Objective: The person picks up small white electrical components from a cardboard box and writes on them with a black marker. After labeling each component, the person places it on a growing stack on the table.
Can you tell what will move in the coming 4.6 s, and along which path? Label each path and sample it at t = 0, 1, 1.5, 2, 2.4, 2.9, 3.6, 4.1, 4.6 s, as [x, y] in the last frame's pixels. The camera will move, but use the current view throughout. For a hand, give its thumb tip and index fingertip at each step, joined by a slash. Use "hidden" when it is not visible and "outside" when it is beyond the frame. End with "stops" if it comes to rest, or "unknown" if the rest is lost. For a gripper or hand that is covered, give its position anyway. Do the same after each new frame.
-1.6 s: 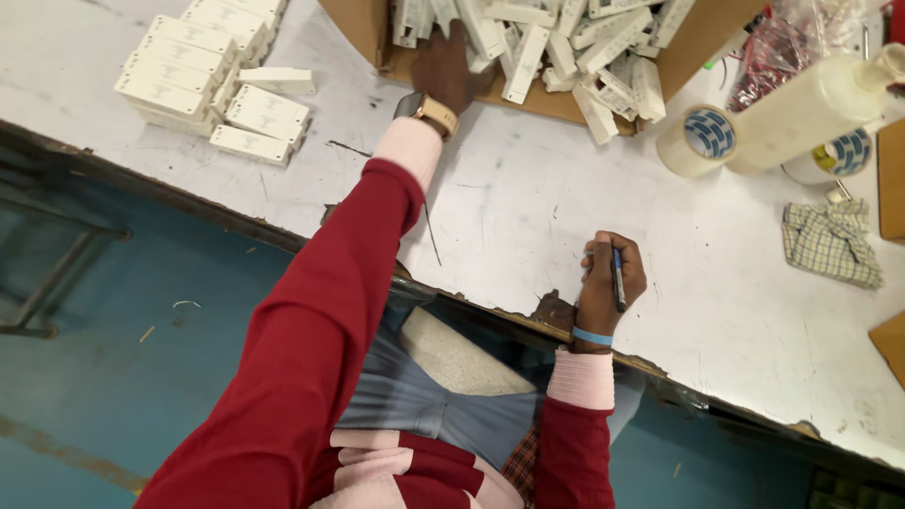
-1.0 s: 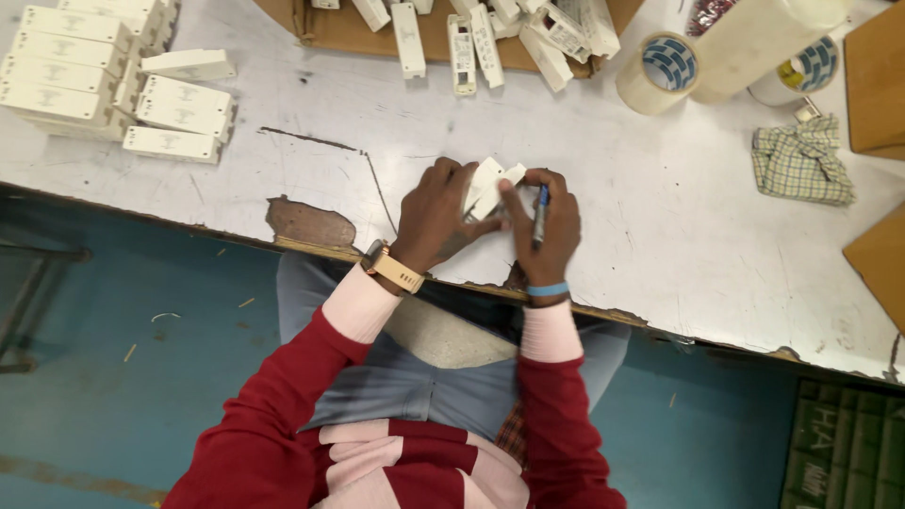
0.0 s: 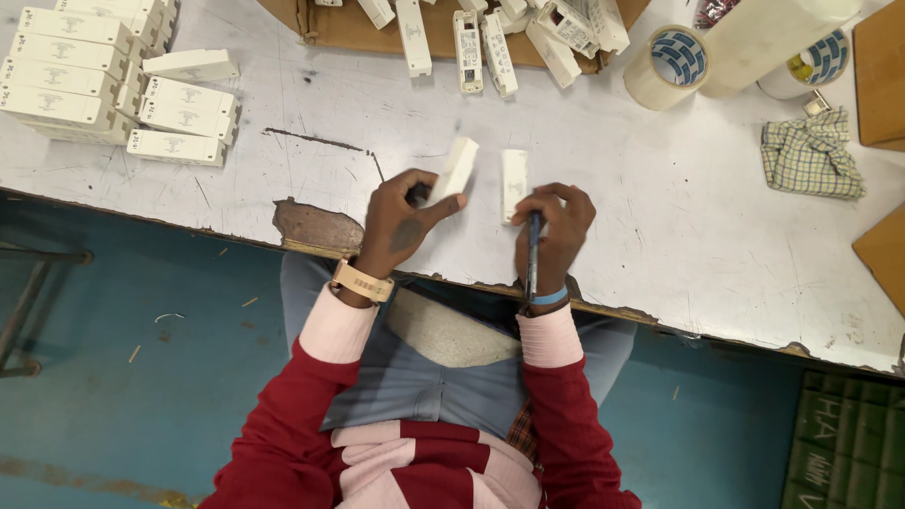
black marker pen: [533, 254] [553, 243] [546, 247] [515, 224] [526, 225] stops
white rectangular electrical component: [452, 174] [498, 223] [490, 235] stops
white rectangular electrical component: [515, 185] [510, 209] [503, 220] stops
left hand: [466, 202]/[446, 189] [453, 236]/[507, 183] [462, 240]/[504, 204] [460, 242]/[499, 204] [457, 248]/[500, 207] stops
right hand: [537, 204]/[524, 206] [511, 227]/[547, 199] [531, 214]/[548, 204] [483, 219]/[484, 211] [495, 216]/[494, 226] [489, 215]/[489, 225] [493, 215]/[493, 226] stops

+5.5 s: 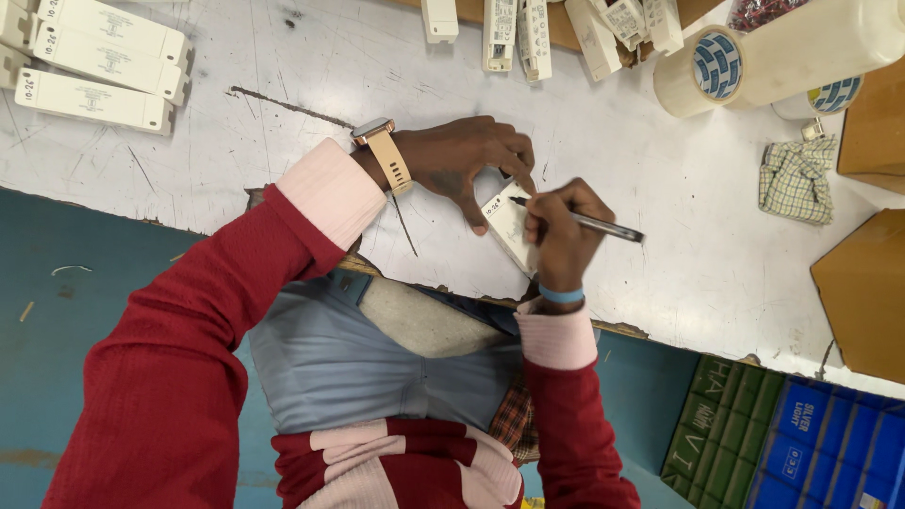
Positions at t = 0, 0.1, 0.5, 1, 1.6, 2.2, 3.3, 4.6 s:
black marker pen: [578, 218] [576, 221] [576, 217] [578, 216] [581, 216] [585, 216] [588, 215] [638, 216]
white rectangular electrical component: [511, 235] [511, 236] [509, 234] [510, 234] [510, 235] [512, 233] [513, 232] [1, 64]
white rectangular electrical component: [529, 218] [529, 219] [528, 218] [529, 217] [529, 217] [531, 217] [532, 216] [8, 27]
left hand: [475, 234]/[525, 197] [475, 235]/[524, 196] [474, 236]/[525, 196] [474, 235]/[526, 193] [473, 237]/[526, 194] [475, 235]/[520, 184] [476, 237]/[522, 187] [15, 41]/outside
right hand: [544, 195]/[543, 213] [543, 193]/[542, 210] [541, 194]/[540, 211] [544, 192]/[543, 209] [548, 188]/[546, 207] [551, 188]/[550, 205] [558, 186]/[556, 205] [641, 167]/[617, 169]

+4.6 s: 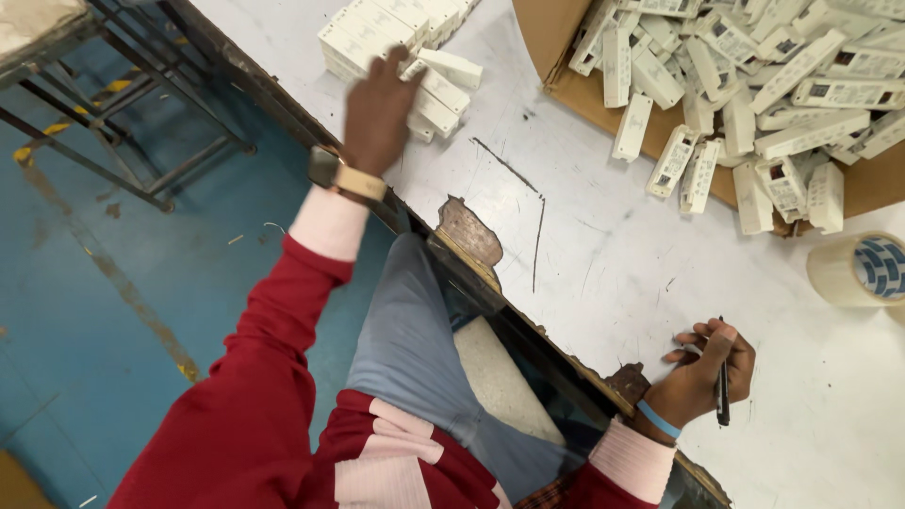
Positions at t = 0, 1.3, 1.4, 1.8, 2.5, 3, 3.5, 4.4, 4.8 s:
black marker pen: [723, 375] [711, 368] [707, 361] [709, 356] [714, 374] [708, 373] [713, 376] [640, 355] [692, 370]
white rectangular electrical component: [396, 99] [419, 75] [421, 77] [430, 84] [446, 96] stops
white rectangular electrical component: [413, 88] [437, 63] [440, 65] [449, 72] [465, 85] stops
white rectangular electrical component: [632, 127] [632, 127] [632, 127] [632, 127] [723, 137] [728, 175] [732, 199] [624, 298] [639, 304]
white rectangular electrical component: [672, 161] [672, 161] [672, 161] [672, 161] [672, 161] [672, 161] [738, 188] [713, 310] [680, 333]
left hand: [399, 99]/[425, 64] [480, 56]/[479, 35] [489, 57]/[492, 40] [492, 53]/[497, 63] [687, 147]/[683, 98] [681, 165]/[666, 163] [696, 213]/[677, 189] [564, 305]/[618, 264] [573, 302]/[635, 259]
right hand: [734, 327]/[712, 326] [715, 319]/[695, 318] [714, 314]/[695, 314] [719, 312]/[698, 309] [720, 326]/[705, 322] [709, 326]/[697, 325] [713, 329]/[704, 327] [637, 317]/[654, 309] [694, 329]/[704, 332]

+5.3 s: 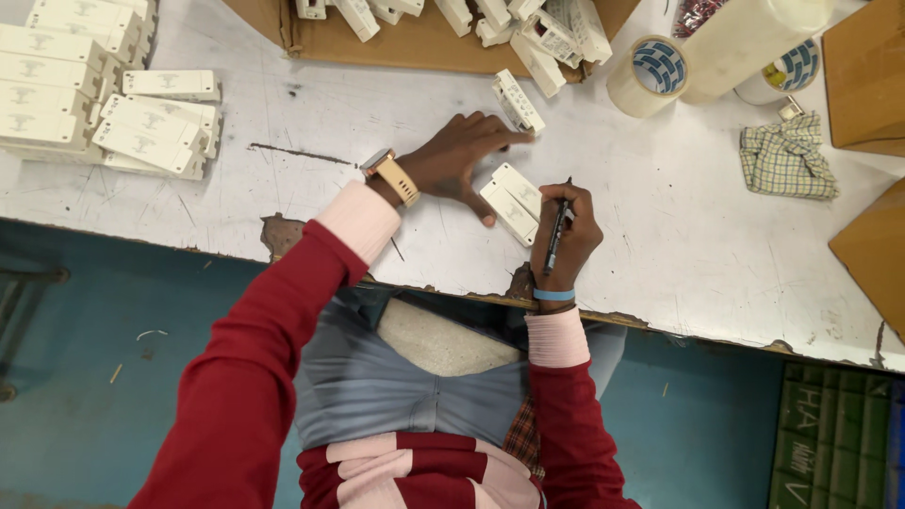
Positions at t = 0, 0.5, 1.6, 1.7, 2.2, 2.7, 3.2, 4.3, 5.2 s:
black marker pen: [557, 229] [543, 219] [532, 200] [530, 203] [524, 208] [525, 208] [527, 206] [528, 204] [534, 203]
white rectangular electrical component: [509, 213] [507, 204] [491, 216] stops
white rectangular electrical component: [523, 195] [526, 191] [513, 207] stops
left hand: [492, 232]/[524, 149] [488, 225]/[523, 163] [464, 234]/[499, 186] stops
right hand: [552, 198]/[550, 191] [494, 216]/[531, 181] [499, 193]/[498, 202] [498, 191]/[499, 204] [493, 198]/[490, 207] [493, 197]/[492, 206] [495, 196]/[496, 206] [497, 190]/[497, 203] [503, 188]/[504, 201]

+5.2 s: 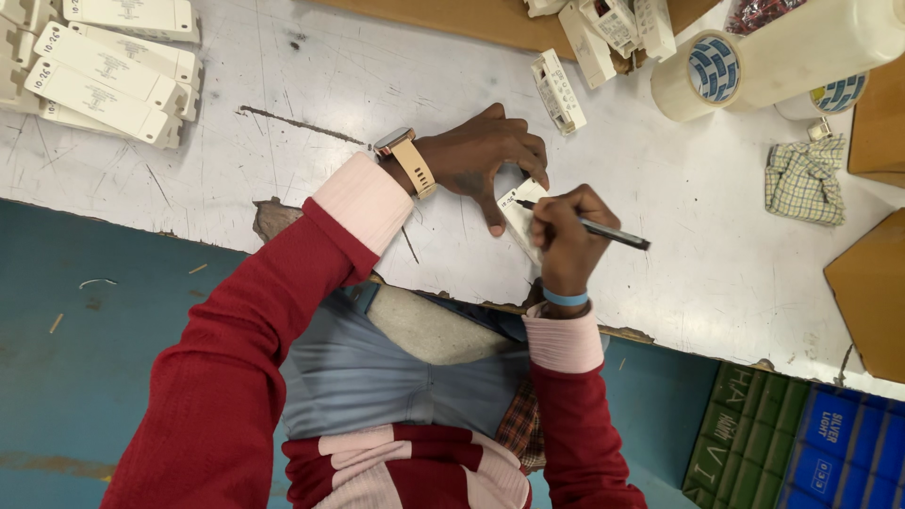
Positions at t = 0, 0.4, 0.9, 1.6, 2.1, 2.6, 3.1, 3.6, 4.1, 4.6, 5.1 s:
black marker pen: [584, 223] [592, 213] [598, 214] [598, 210] [599, 207] [602, 205] [614, 210] [627, 228] [623, 205] [621, 200] [617, 197]
white rectangular electrical component: [523, 226] [525, 229] [527, 231] [528, 228] [527, 227] [527, 228] [529, 226] [532, 171] [337, 53] outside outside
white rectangular electrical component: [542, 212] [544, 213] [545, 216] [546, 214] [545, 213] [545, 213] [548, 211] [550, 149] [345, 19] outside hidden
left hand: [491, 242]/[537, 190] [492, 241]/[538, 193] [494, 241]/[541, 190] [494, 240]/[543, 189] [493, 240]/[543, 190] [493, 239]/[541, 184] [495, 238]/[544, 184] [507, 198]/[539, 119] unknown
right hand: [550, 198]/[550, 215] [561, 192]/[555, 206] [565, 189]/[561, 205] [566, 187]/[562, 203] [567, 183]/[564, 199] [570, 179]/[569, 197] [588, 181]/[584, 197] [636, 178]/[618, 175] [624, 158]/[606, 161] [618, 152]/[598, 156] [614, 147]/[594, 153]

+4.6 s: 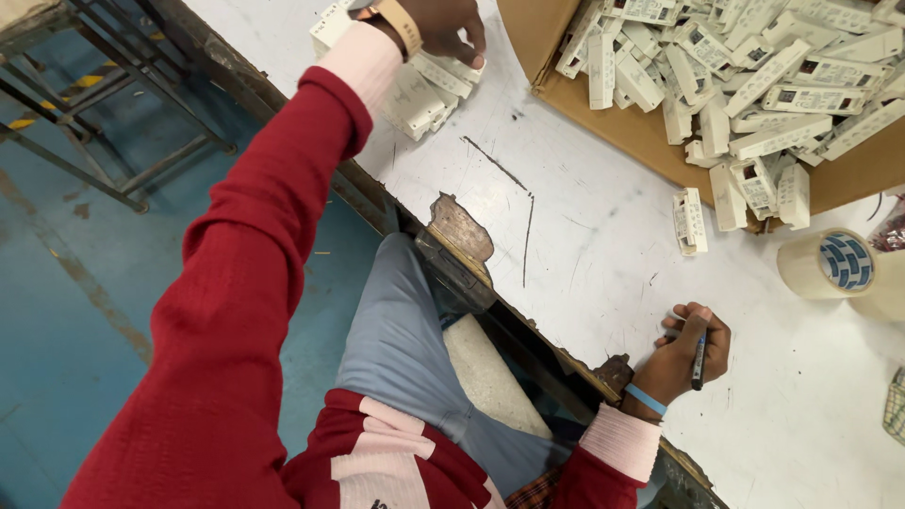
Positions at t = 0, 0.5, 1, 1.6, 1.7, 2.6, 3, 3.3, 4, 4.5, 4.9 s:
white rectangular electrical component: [450, 59] [451, 49] [457, 39] [458, 39] [458, 39] [458, 39] [465, 49] [446, 69] [446, 69] [433, 59] [428, 76]
white rectangular electrical component: [457, 38] hidden hidden hidden hidden hidden hidden [459, 48] [464, 54] [452, 44] [446, 58]
left hand: [470, 69]/[477, 47] [453, 63]/[480, 42] [464, 44]/[478, 24] [447, 49]/[452, 41] [446, 50]/[452, 43] [456, 29]/[465, 28] [460, 54]/[476, 36] [437, 56]/[469, 33] [455, 44]/[478, 32] [470, 74]/[479, 66] [514, 89]/[519, 90]
right hand: [706, 309]/[687, 309] [703, 304]/[685, 305] [702, 300]/[683, 302] [702, 295]/[684, 299] [701, 294]/[684, 298] [697, 292]/[679, 299] [695, 290]/[680, 297] [696, 291]/[681, 297] [697, 293]/[683, 299] stops

